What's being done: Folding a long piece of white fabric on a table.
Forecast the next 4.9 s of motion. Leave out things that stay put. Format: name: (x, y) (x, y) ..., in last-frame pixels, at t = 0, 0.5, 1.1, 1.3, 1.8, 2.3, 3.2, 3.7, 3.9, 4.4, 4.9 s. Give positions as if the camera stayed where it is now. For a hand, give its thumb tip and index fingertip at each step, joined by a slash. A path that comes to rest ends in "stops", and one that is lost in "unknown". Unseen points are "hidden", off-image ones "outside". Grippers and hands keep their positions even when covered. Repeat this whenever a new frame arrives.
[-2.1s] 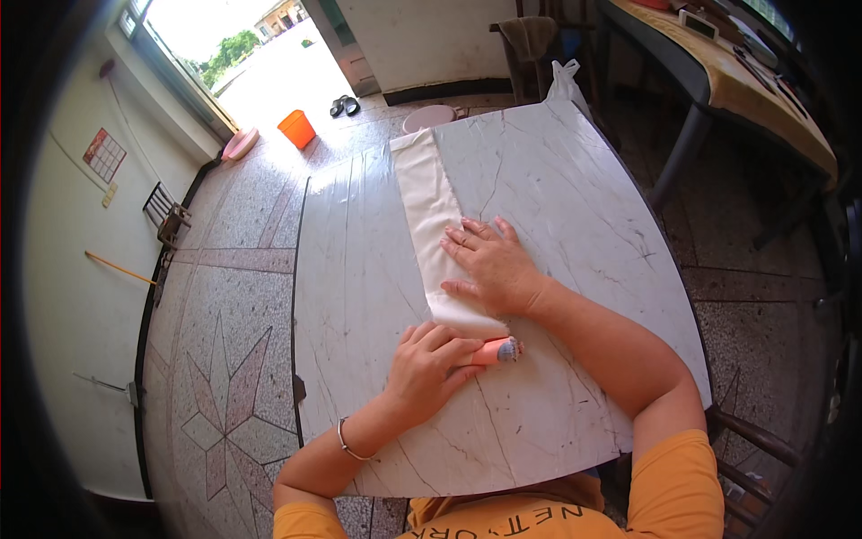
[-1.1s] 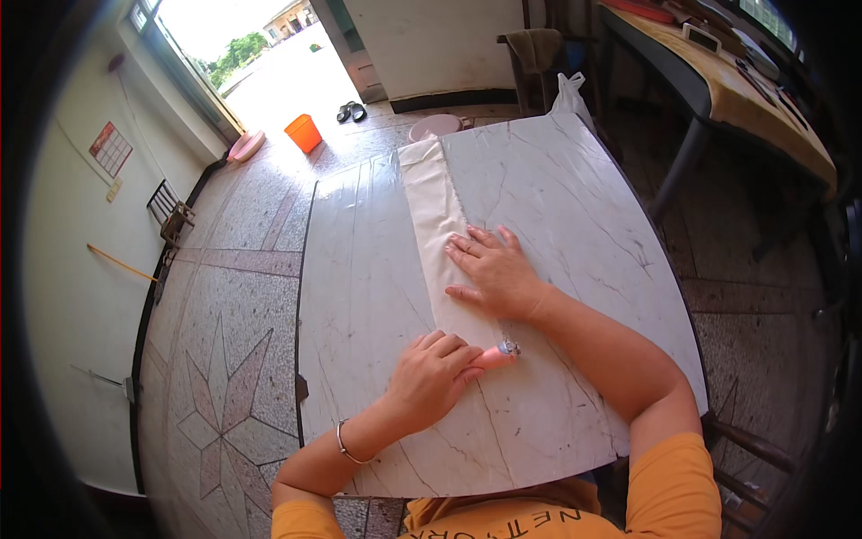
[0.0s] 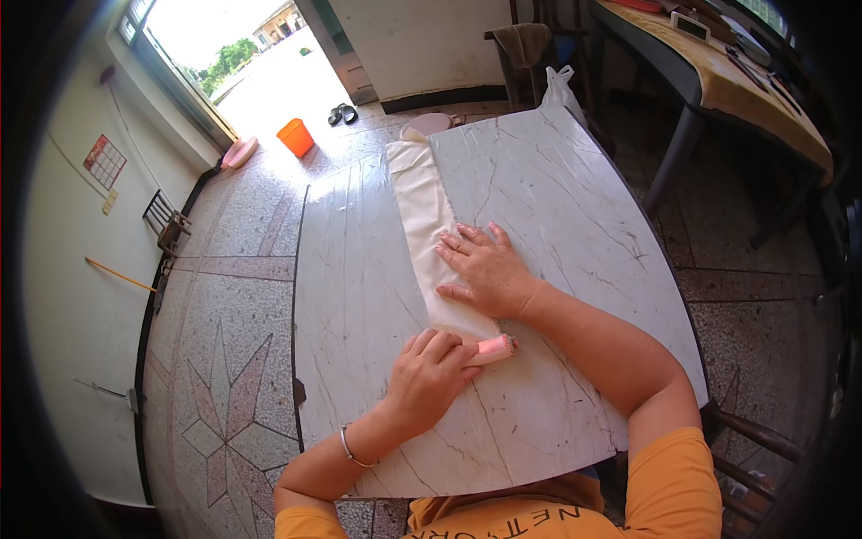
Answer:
long white fabric strip: (430, 243) (430, 249) (428, 255) (427, 254) (429, 266) (430, 267) (433, 268) (429, 268) (431, 270) stops
pink tube with metal tip: (485, 350) (482, 361) (482, 358) (482, 356) (487, 373) (485, 364) (483, 353) (481, 347) (481, 346) (479, 352) (475, 345)
left hand: (476, 369)/(473, 352) (470, 376)/(461, 358) (470, 373)/(464, 355) (469, 369)/(461, 353) (477, 387)/(470, 371) (476, 384)/(465, 368) (464, 370)/(456, 355) (461, 363)/(455, 348) (465, 366)/(457, 350) (463, 366)/(454, 349) (458, 347)/(451, 338)

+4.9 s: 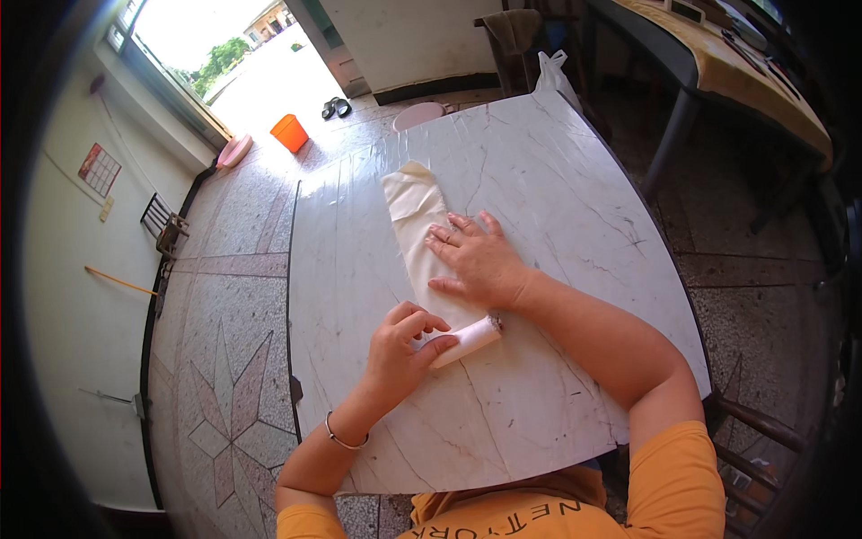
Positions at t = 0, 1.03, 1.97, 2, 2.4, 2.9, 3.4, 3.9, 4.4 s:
long white fabric strip: (424, 267) (424, 269) (425, 271) (427, 273) (425, 275) (425, 274) (426, 277) (427, 276) (439, 312)
left hand: (453, 340)/(446, 331) (456, 352)/(450, 340) (459, 357)/(456, 338) (458, 360)/(457, 342) (450, 342)/(450, 336) (460, 357)/(453, 340) (458, 364)/(458, 345) (460, 350)/(453, 334) (454, 361)/(448, 346)

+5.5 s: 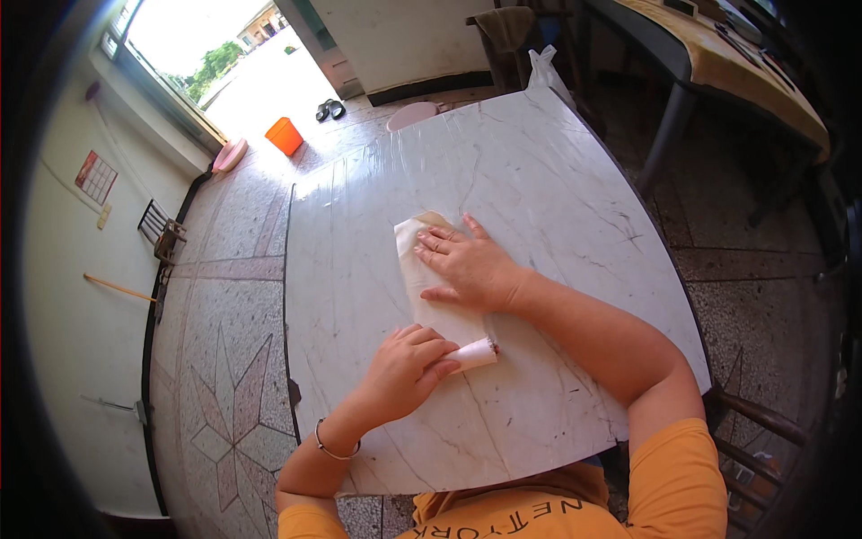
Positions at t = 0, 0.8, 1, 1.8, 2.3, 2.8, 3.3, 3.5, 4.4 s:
long white fabric strip: (444, 317) (444, 315) (444, 321) (448, 324) (451, 321) (449, 316) (455, 331) (454, 325) (417, 296)
left hand: (455, 365)/(455, 350) (445, 362)/(442, 343) (444, 363)/(442, 347) (448, 366)/(449, 350) (448, 355)/(445, 338) (442, 332)/(437, 321) (449, 346)/(445, 333) (443, 327)/(437, 318) (400, 300)/(417, 294)

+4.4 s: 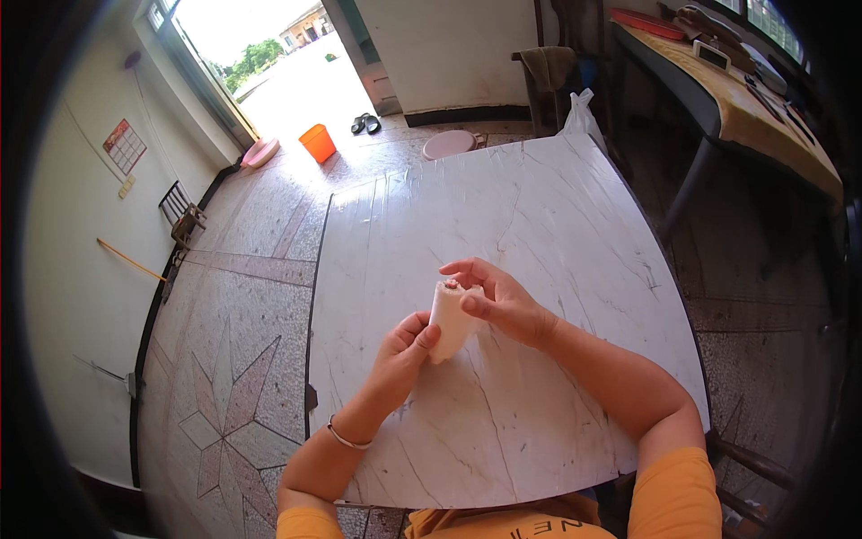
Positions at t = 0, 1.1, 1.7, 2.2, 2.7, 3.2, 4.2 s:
long white fabric strip: (450, 321) (460, 331) (457, 328) (457, 323) (450, 344) (455, 333) (450, 334)
left hand: (434, 323)/(447, 319) (429, 318)/(456, 314) (446, 336)/(469, 332) (466, 345)/(475, 338) (468, 362)/(472, 338) (467, 352)/(472, 335) (469, 348)/(476, 331)
right hand: (458, 296)/(440, 276) (453, 327)/(450, 300) (451, 343)/(442, 308) (451, 341)/(447, 311) (447, 367)/(441, 341) (445, 356)/(447, 334) (442, 351)/(437, 315)

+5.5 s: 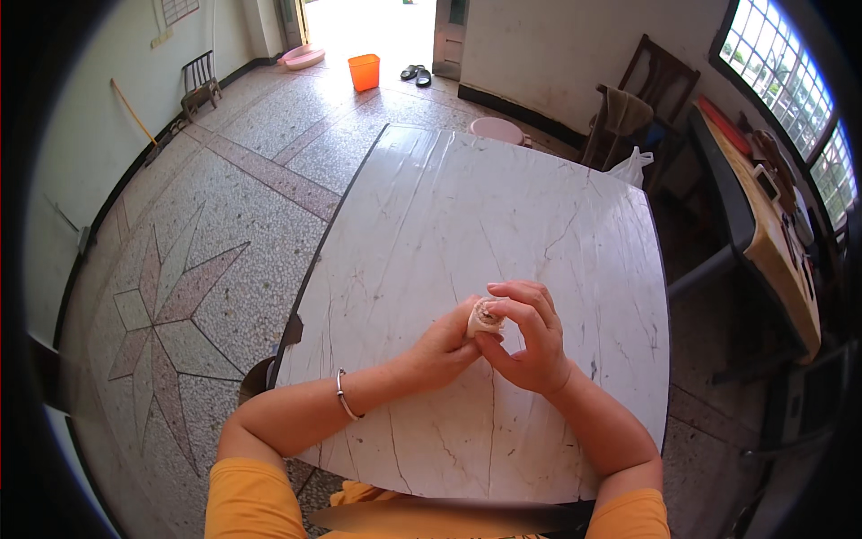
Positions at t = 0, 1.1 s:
long white fabric strip: (482, 322) (495, 296)
left hand: (483, 341)/(500, 323) (508, 322)/(504, 308)
right hand: (482, 326)/(491, 306) (491, 309)/(498, 293)

